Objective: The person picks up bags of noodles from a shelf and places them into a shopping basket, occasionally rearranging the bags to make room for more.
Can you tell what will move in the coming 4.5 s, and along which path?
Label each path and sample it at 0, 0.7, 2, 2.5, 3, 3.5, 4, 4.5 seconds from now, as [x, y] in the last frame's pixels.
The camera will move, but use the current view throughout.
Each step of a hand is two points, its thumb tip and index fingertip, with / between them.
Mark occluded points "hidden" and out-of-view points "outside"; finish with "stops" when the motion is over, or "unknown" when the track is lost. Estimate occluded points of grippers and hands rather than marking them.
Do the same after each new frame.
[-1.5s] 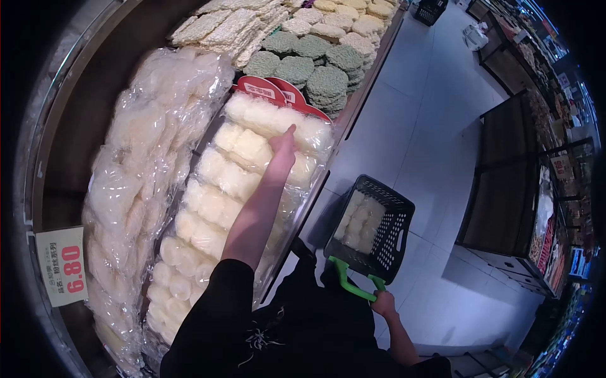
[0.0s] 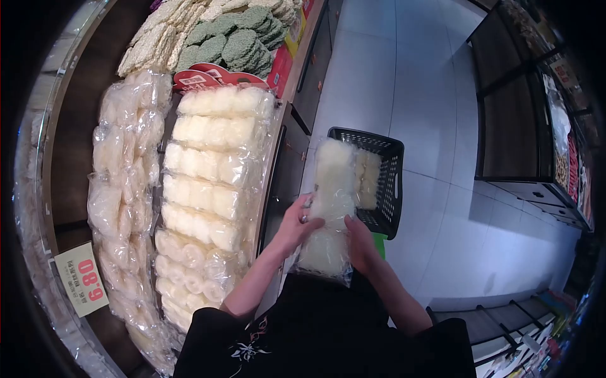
clear bag of white noodles: [329, 208] [351, 194] [340, 173] stops
clear bag of white noodles: [201, 225] [201, 225] [201, 225] [201, 225] [201, 225] [195, 222] [180, 224] [262, 242]
left hand: [321, 220]/[318, 196] [277, 203]/[278, 189] [277, 201]/[274, 195] [296, 233]/[292, 224] [198, 256]/[190, 247] [187, 254]/[177, 242] [185, 250]/[171, 240] [233, 240]/[259, 237]
right hand: [348, 218]/[335, 208] [353, 195]/[355, 195] [345, 210]/[347, 204] [313, 230]/[311, 224] [227, 241]/[239, 231] [207, 241]/[214, 228] [174, 241]/[180, 223] [283, 295]/[302, 262]

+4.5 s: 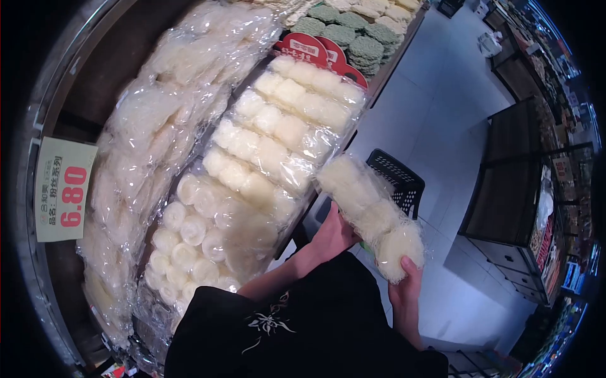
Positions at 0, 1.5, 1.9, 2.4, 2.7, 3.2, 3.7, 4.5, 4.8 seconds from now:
clear bag of white noodles: [369, 215] [379, 200] [368, 204] [377, 198] stops
clear bag of white noodles: [260, 154] [260, 154] [260, 154] [260, 154] [260, 154] [260, 154] [261, 154] [258, 189] [338, 195]
left hand: [346, 206]/[369, 210] [328, 206]/[327, 199] [324, 206]/[326, 198] [329, 203]/[327, 200] [329, 208]/[323, 204] [336, 241]/[332, 233] [246, 201]/[244, 189] [230, 178]/[248, 169] [335, 187]/[327, 168]
right hand: [403, 258]/[405, 238] [384, 202]/[384, 201] [370, 207]/[371, 207] [365, 215]/[373, 209] [378, 226]/[378, 222] [311, 189]/[320, 178] [287, 170]/[296, 171] [307, 247]/[302, 226] [357, 250]/[347, 229]

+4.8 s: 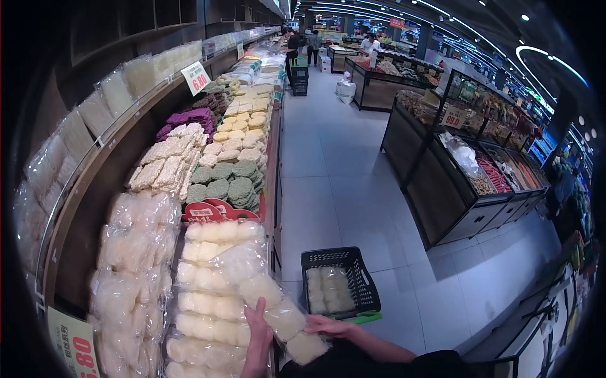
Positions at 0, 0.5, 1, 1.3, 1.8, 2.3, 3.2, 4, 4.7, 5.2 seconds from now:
clear bag of white noodles: [270, 304] [352, 303] [371, 302] [361, 286] [345, 281] [345, 289] [343, 279] [344, 294] stops
left hand: [258, 300]/[251, 291] [299, 304]/[294, 295] [283, 316]/[281, 310] [288, 309]/[285, 305] [285, 309]/[284, 304] [283, 308]/[282, 306] [283, 308]/[283, 304] [284, 311]/[281, 309] [223, 276]/[218, 290] [223, 274]/[220, 279]
right hand: [302, 330]/[292, 322] [352, 303]/[344, 305] [371, 299]/[365, 305] [359, 288]/[357, 292] [345, 286]/[346, 288] [347, 298]/[348, 299] [342, 288]/[346, 281] [343, 320]/[342, 317] [342, 318]/[345, 317] [343, 327]/[349, 331]

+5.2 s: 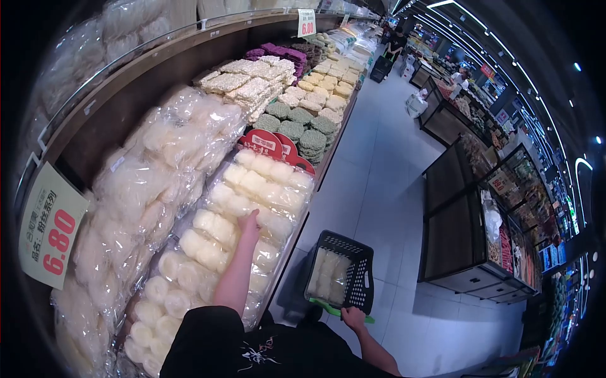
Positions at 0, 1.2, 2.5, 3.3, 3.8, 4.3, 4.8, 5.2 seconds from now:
clear bag of white noodles: [249, 212] [338, 301] [320, 280] stops
clear bag of white noodles: [263, 187] [263, 187] [263, 187] [263, 187] [262, 190] [262, 189] [264, 188] [273, 217]
left hand: [259, 210]/[249, 214] [298, 287]/[296, 279] [289, 282]/[287, 280] [295, 286]/[290, 284] [283, 202]/[266, 205] [282, 197]/[270, 204] [278, 194]/[274, 195] [275, 229]/[271, 220]
right hand: [343, 309]/[344, 316] [343, 301]/[338, 300] [317, 292]/[322, 287] [339, 318]/[341, 320] [341, 314]/[343, 316] stops

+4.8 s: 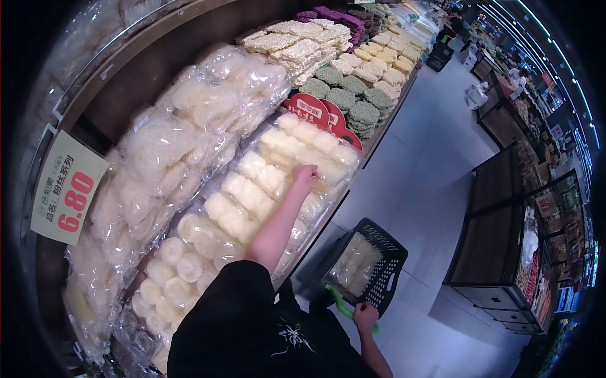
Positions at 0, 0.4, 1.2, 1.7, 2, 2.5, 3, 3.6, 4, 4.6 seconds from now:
clear bag of white noodles: [303, 158] [305, 192] [376, 291] [366, 281] [365, 264] [357, 263] stops
left hand: [317, 167]/[313, 167] [304, 208]/[302, 197] [356, 274]/[354, 268] [325, 245]/[326, 239] [326, 242]/[328, 237] [324, 241]/[325, 236] [324, 243]/[321, 240] [324, 245]/[321, 242] [355, 195]/[350, 185] [332, 141]/[323, 149]
right hand: [361, 304]/[362, 307] [359, 304]/[361, 305] [382, 288]/[377, 286] [371, 279]/[366, 280] [367, 265]/[366, 265] [354, 270]/[359, 266] [351, 289]/[350, 286] [367, 297]/[368, 297] [369, 306]/[370, 307] [371, 305]/[372, 306]

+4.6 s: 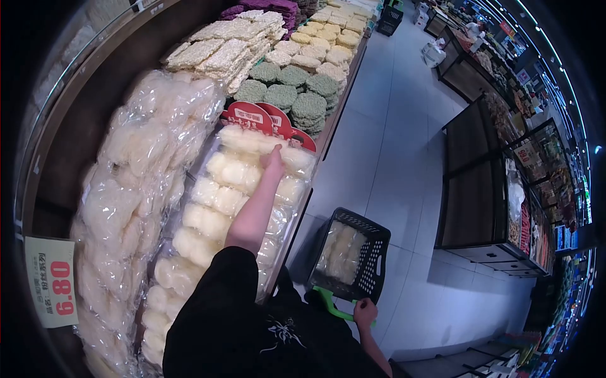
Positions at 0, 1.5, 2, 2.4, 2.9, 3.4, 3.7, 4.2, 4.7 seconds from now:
clear bag of white noodles: [266, 148] [362, 274] [356, 257] [359, 253] stops
clear bag of white noodles: [197, 248] [197, 248] [197, 248] [197, 248] [197, 248] [197, 248] [197, 248] [215, 256] [213, 256]
left hand: [281, 144]/[274, 154] [295, 265]/[296, 257] [302, 260]/[301, 255] [301, 259]/[300, 255] [300, 264]/[295, 260] [310, 282]/[308, 276] [279, 321]/[277, 311] [227, 305]/[217, 294] [216, 289]/[213, 277]
right hand: [360, 302]/[362, 303] [363, 273]/[362, 271] [357, 260]/[361, 258] [348, 276]/[356, 267] [348, 291]/[346, 286] [316, 285]/[314, 275] [264, 286]/[266, 280] [240, 280]/[244, 272] [214, 287]/[217, 273]

